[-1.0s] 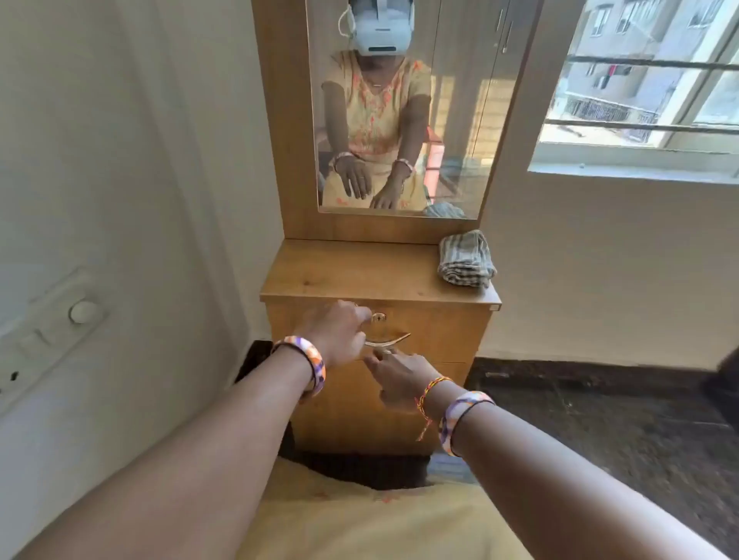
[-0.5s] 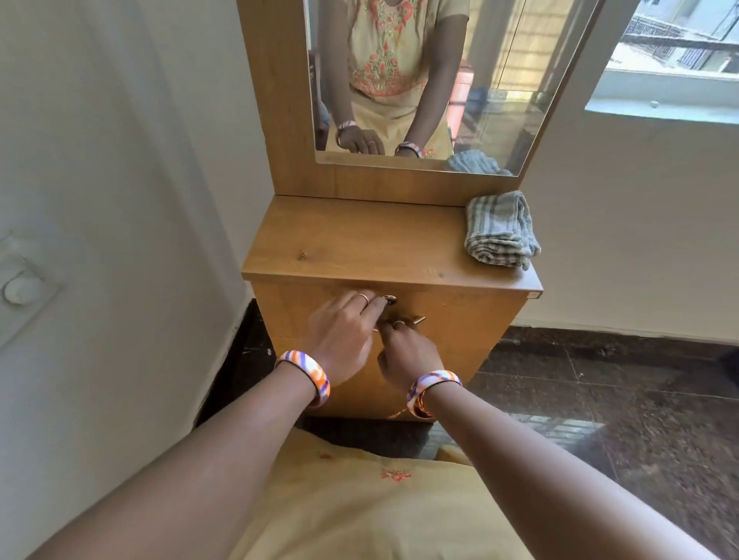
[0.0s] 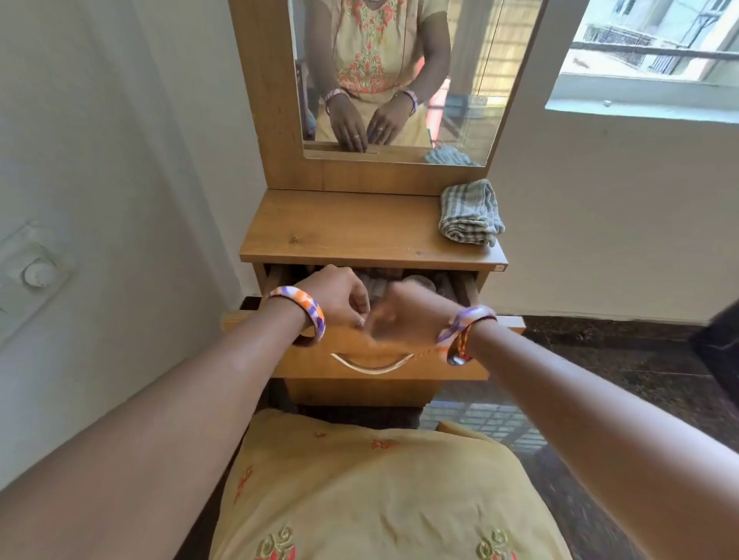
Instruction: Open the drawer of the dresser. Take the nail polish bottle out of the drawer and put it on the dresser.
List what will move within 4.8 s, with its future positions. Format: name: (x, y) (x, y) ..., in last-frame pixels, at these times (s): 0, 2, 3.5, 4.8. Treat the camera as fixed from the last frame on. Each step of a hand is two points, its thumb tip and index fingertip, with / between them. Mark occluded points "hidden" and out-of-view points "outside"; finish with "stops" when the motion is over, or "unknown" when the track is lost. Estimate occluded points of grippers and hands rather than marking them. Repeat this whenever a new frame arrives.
wooden drawer with metal handle: (372, 329) (378, 387) stops
beige nail polish with tall black cap: hidden hidden (292, 218) (279, 177)
green nail polish with black cap: hidden (297, 312) (319, 227) (294, 177)
left hand: (365, 324)/(365, 319) (322, 295)/(321, 292) (295, 196)/(293, 175) (274, 193)/(270, 182)
right hand: (370, 328)/(369, 338) (383, 384)/(385, 386) (327, 200)/(323, 192) (290, 197)/(299, 182)

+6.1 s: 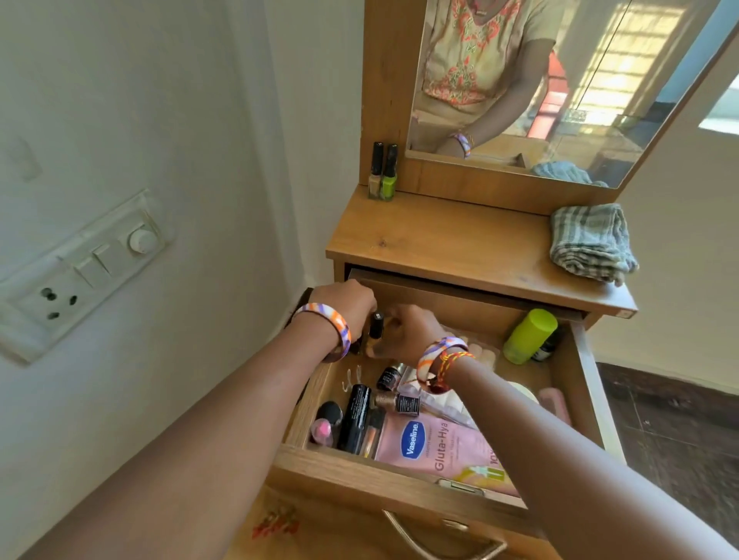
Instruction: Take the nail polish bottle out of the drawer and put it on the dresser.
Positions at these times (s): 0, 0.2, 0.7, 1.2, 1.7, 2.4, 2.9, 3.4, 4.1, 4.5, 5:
dark nail polish with white cap: (358, 334) (358, 335) (387, 212) (402, 210) (409, 186) (407, 175) stops
yellow nail polish with black cap: (374, 335) (376, 331) (434, 227) (428, 213) (424, 184) (420, 178) stops
silver-gold nail polish with black cap: (390, 376) (390, 376) (390, 376) (390, 376) (390, 376) (390, 376) (390, 376) (397, 361) (395, 230) (388, 201) (383, 195)
rose glitter nail polish with black cap: (397, 403) (397, 403) (397, 403) (397, 403) (397, 403) (397, 403) (397, 403) (394, 402) (447, 268) (425, 223) (416, 204)
left hand: (350, 318)/(360, 320) (354, 318)/(366, 318) (393, 207)/(394, 191) (404, 230)/(398, 188) (400, 200)/(400, 200) (402, 188)/(401, 183) (438, 271)/(447, 276) (387, 367)/(386, 364) (396, 224)/(400, 221) (401, 199)/(394, 177) (389, 197)/(383, 163)
right hand: (367, 349)/(376, 319) (369, 342)/(376, 328) (422, 229)/(420, 227) (413, 233)/(423, 217) (416, 208)/(428, 202) (416, 201)/(423, 195) (435, 278)/(438, 268) (400, 408)/(401, 379) (447, 285)/(451, 270) (411, 236)/(421, 219) (407, 208)/(407, 199)

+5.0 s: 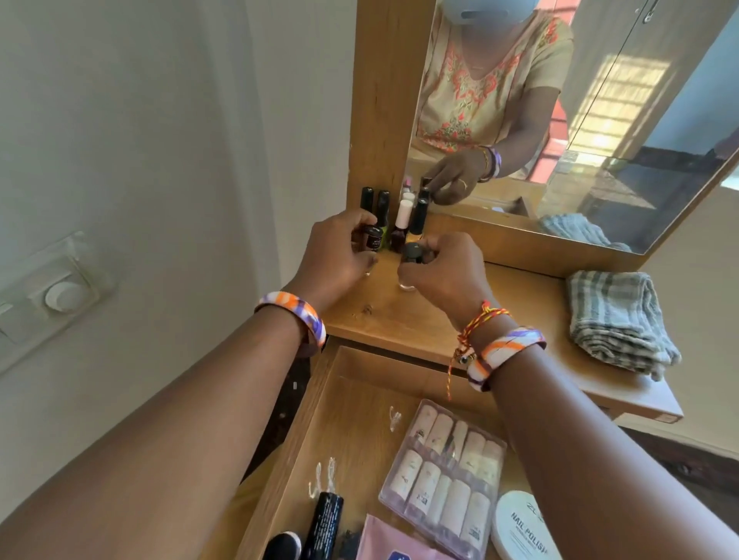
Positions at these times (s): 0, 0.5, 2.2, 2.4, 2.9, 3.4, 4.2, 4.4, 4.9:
silver-gold nail polish with black cap: (371, 248) (361, 241) (365, 232) (365, 232) (365, 232) (365, 232) hidden hidden hidden
rose glitter nail polish with black cap: (410, 264) (397, 249) (380, 231) (380, 231) (380, 231) (380, 231) (380, 231) (380, 231) hidden
clear nail polish with round black cap: (283, 547) (283, 547) hidden (316, 540) (380, 323) (353, 267) (353, 252) (357, 249) (359, 244)
black cosmetic tube: (323, 528) (323, 528) (323, 528) (360, 492) (425, 365) (435, 285) (383, 250) stops
left hand: (377, 252)/(372, 212) (363, 255)/(355, 233) (326, 522)/(323, 509) (317, 490)/(306, 534) (385, 320)/(397, 292) (362, 268)/(355, 237) (357, 258)/(348, 243) (356, 260)/(348, 242) (345, 291)/(340, 265)
right hand: (398, 267)/(398, 256) (384, 268)/(388, 259) (337, 534)/(336, 496) (364, 520)/(351, 493) (453, 379)/(441, 385) (422, 308)/(418, 314) (368, 275)/(386, 272) (369, 272)/(389, 269) (400, 269)/(389, 292)

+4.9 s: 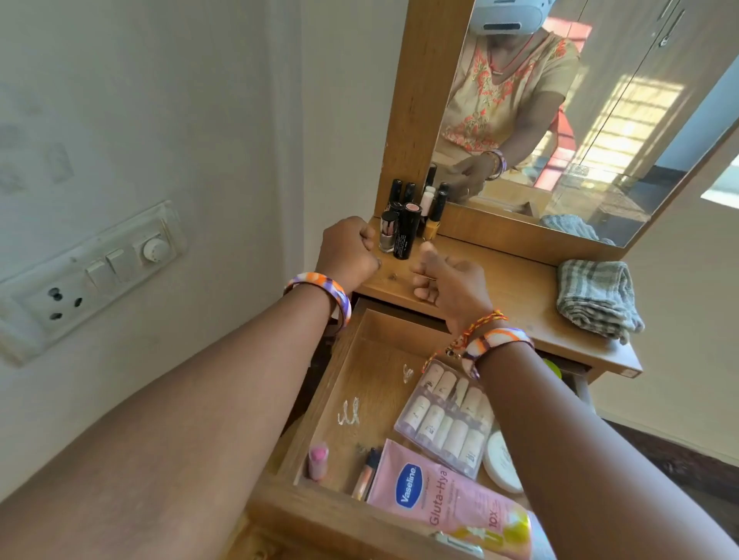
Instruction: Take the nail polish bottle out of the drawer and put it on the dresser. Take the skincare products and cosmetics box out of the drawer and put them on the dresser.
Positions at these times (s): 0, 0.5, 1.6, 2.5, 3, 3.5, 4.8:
pink lip balm: (318, 462) (318, 462) (393, 273) (386, 239) (387, 245) stops
peach and black lipstick: (366, 475) (366, 475) (419, 367) (401, 249) stops
lime green bottle: (552, 369) (552, 369) (552, 369) (552, 369) (552, 369) (552, 369) (500, 259)
round white jar: (502, 462) (502, 462) (502, 462) (502, 462) (502, 462) (502, 462) (536, 307)
left hand: (376, 260)/(373, 239) (337, 422)/(331, 416) (400, 276)/(386, 268) (390, 249)/(385, 227) (398, 267)/(391, 248) (528, 385)/(507, 363) (515, 250)/(500, 223)
right hand: (423, 243)/(412, 262) (400, 377)/(416, 391) (422, 379)/(419, 376) (394, 265)/(397, 259) (418, 283)/(430, 266) (520, 459)/(520, 424) (516, 319)/(533, 293)

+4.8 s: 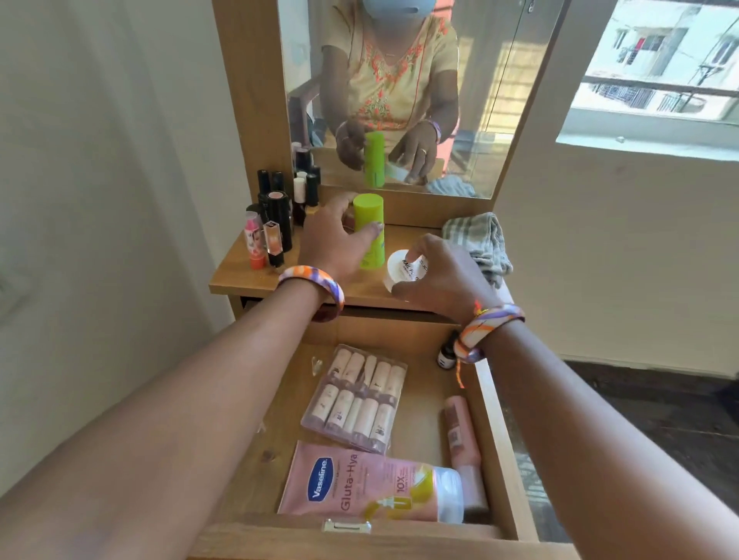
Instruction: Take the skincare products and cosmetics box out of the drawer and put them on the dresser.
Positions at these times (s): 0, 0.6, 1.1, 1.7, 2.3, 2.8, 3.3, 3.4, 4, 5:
lime green bottle: (369, 231) (391, 214) (395, 208) stops
round white jar: (404, 270) (417, 234) (425, 228) (427, 235) stops
clear box of cosmetic tubes: (356, 397) (356, 397) (356, 397) (356, 397) (362, 393) (379, 351) (365, 286) (364, 283) (352, 258) (346, 237)
left hand: (380, 220)/(364, 195) (395, 225)/(382, 202) (391, 223)/(379, 207) (397, 369)/(394, 351) (336, 380)/(322, 375) (341, 357)/(347, 352) (367, 310)/(334, 268) (363, 316)/(335, 267) (331, 280)/(332, 245) (335, 273)/(326, 230)
right hand: (392, 287)/(407, 258) (416, 253)/(408, 241) (417, 252)/(408, 242) (440, 419)/(443, 397) (388, 403)/(393, 402) (403, 373)/(407, 362) (385, 319)/(397, 285) (384, 314)/(391, 283) (386, 286)/(381, 265) (382, 290)/(377, 238)

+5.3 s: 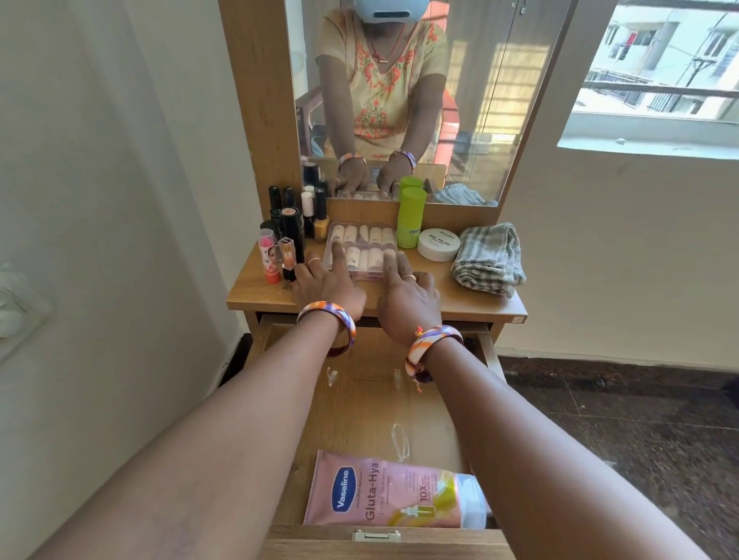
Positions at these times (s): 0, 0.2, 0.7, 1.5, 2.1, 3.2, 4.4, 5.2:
small dark dropper bottle: hidden hidden (460, 363) (426, 257) (413, 236) stops
slim pink bottle with clear cap: (485, 460) (485, 460) (485, 460) (485, 460) (485, 460) (465, 413) (387, 239) (390, 246)
left hand: (350, 282)/(332, 238) (360, 292)/(335, 246) (430, 393)/(425, 361) (412, 257)/(409, 243) (411, 241)/(408, 230) (423, 432)/(417, 405) (389, 272)/(397, 260) (381, 428)/(365, 417)
right hand: (393, 297)/(389, 244) (410, 301)/(424, 258) (468, 352)/(456, 342) (449, 229)/(429, 230) (438, 213)/(421, 200) (511, 316)/(471, 296) (393, 251)/(400, 242) (437, 490)/(434, 460)

